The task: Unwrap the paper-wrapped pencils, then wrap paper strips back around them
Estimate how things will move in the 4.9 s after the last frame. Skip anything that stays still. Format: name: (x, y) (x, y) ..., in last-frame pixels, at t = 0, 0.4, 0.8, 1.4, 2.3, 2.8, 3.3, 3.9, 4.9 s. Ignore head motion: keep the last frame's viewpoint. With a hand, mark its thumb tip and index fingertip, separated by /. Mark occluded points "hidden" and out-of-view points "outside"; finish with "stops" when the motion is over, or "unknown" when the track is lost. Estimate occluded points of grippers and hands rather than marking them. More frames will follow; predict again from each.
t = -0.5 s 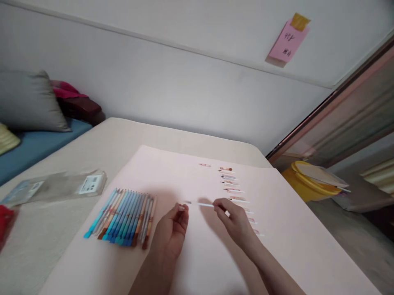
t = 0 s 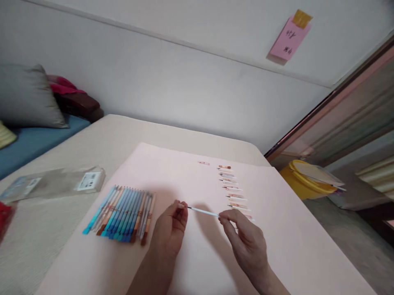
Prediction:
pale pink pen tip section: (181, 205) (180, 204) (183, 204) (183, 207) (170, 201) (168, 204) (179, 207) (180, 209) (184, 205)
thin white pen refill: (204, 211) (201, 213) (194, 212) (195, 214) (182, 206) (181, 207) hidden hidden hidden
pink printed pen barrel: (204, 163) (204, 163) (204, 163) (204, 163) (201, 176) (201, 211) (202, 213) (202, 215) (201, 217)
left hand: (179, 202)/(177, 203) (181, 201)/(178, 202) (191, 203)/(188, 206) (186, 204)/(182, 205) (174, 198)/(171, 200) (172, 201)/(168, 202) (184, 205)/(182, 206) (187, 206)/(184, 208) (188, 204)/(188, 202)
right hand: (225, 221)/(220, 222) (221, 223)/(214, 223) (208, 225)/(202, 224) (209, 221)/(204, 212) (204, 176)/(203, 178) (212, 211)/(208, 210) (213, 216)/(208, 212) (212, 216)/(206, 217) (206, 223)/(203, 224)

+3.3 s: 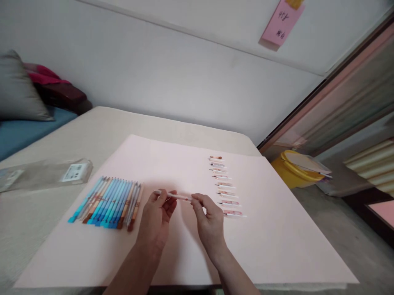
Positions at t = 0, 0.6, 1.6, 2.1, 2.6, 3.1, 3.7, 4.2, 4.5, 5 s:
pink printed pen barrel: (183, 197) (185, 201) (183, 203) (180, 204) (179, 204) (180, 204) (178, 204) (179, 205) (184, 204) (185, 206)
left hand: (168, 191)/(166, 192) (168, 191)/(166, 193) (169, 190)/(170, 188) (165, 189)/(163, 185) (166, 189)/(163, 181) (167, 192)/(161, 180) (168, 191)/(161, 182) (168, 193)/(161, 179) (163, 191)/(157, 186) (165, 192)/(160, 186)
right hand: (195, 200)/(191, 197) (194, 201)/(189, 202) (187, 207)/(186, 208) (185, 208)/(185, 215) (185, 208)/(185, 216) (185, 208)/(185, 217) (184, 209)/(184, 218) (188, 206)/(183, 220) (198, 199)/(183, 199) (195, 207)/(187, 202)

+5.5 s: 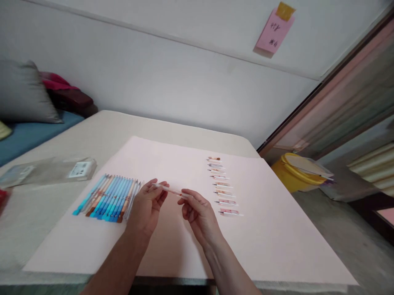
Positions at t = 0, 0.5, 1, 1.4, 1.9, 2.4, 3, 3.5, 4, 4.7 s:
pale pink pen tip section: (160, 187) (161, 189) (141, 190) stops
pink printed pen barrel: (179, 193) (164, 198) (136, 205) (141, 206) stops
left hand: (162, 187)/(157, 181) (122, 178)/(115, 173) (116, 179)/(110, 175) (123, 175)/(122, 172) (161, 214)/(166, 207) (173, 228)/(173, 232) (151, 224)/(152, 220) (147, 227)/(148, 222) (144, 219)/(145, 216) (138, 231)/(141, 231)
right hand: (188, 196)/(183, 191) (168, 208)/(161, 199) (141, 221)/(136, 209) (147, 227)/(145, 225) (166, 234)/(160, 227) (178, 244)/(174, 239) (177, 257)/(177, 255) stops

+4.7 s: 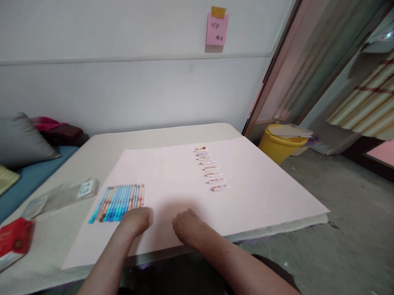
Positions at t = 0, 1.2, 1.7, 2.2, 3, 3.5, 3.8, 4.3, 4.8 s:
pale pink pen tip section: hidden hidden hidden hidden hidden hidden (216, 187) (198, 195) (193, 192)
left hand: (144, 221)/(147, 222) (150, 218)/(151, 215) (156, 214)/(155, 212) (166, 210)/(166, 202) (181, 208)/(180, 204) (198, 197)/(198, 200) (207, 201)/(206, 202) (203, 198)/(202, 197) (191, 191)/(190, 190)
right hand: (179, 229)/(178, 230) (178, 229)/(177, 229) (176, 225)/(176, 227) (181, 211)/(181, 210) (226, 189)/(222, 189) (223, 190)/(221, 190) (219, 188)/(219, 188) (204, 202)/(202, 200) (233, 190)/(229, 191)

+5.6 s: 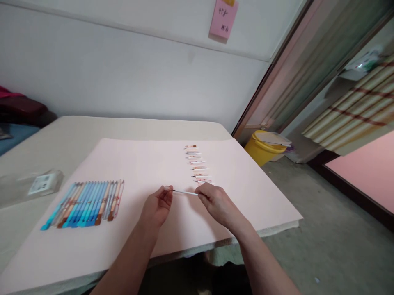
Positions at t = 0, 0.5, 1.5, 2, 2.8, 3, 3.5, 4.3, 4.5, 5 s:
pale pink pen tip section: (167, 188) (169, 188) (168, 190) (161, 186) (160, 187) (159, 187) (158, 188) (160, 185) stops
thin white pen refill: (186, 193) (184, 191) (178, 194) (173, 191) stops
pink printed pen barrel: (206, 189) (206, 189) (206, 189) (206, 186) (203, 186) (201, 188) (185, 195) stops
right hand: (203, 194)/(195, 196) (200, 193)/(194, 196) (188, 198)/(185, 200) (213, 188)/(214, 189) (209, 189)/(209, 190) (207, 191)/(205, 193) (191, 202)/(194, 202) (188, 199)/(189, 200) stops

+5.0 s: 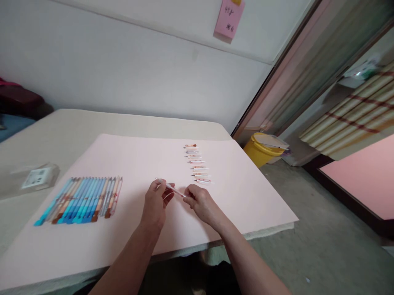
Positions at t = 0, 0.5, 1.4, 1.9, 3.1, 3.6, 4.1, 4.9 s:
pink printed pen barrel: (182, 195) (182, 193) (175, 190) stops
left hand: (167, 181)/(166, 183) (167, 180)/(166, 183) (166, 182)/(166, 183) (167, 181)/(166, 182) (168, 182)/(163, 176) (168, 183)/(163, 178) (167, 181)/(162, 176) (157, 175)/(161, 174)
right hand: (187, 198)/(189, 200) (184, 195)/(185, 196) (179, 194)/(179, 198) (180, 192)/(182, 203) (181, 191)/(179, 200) stops

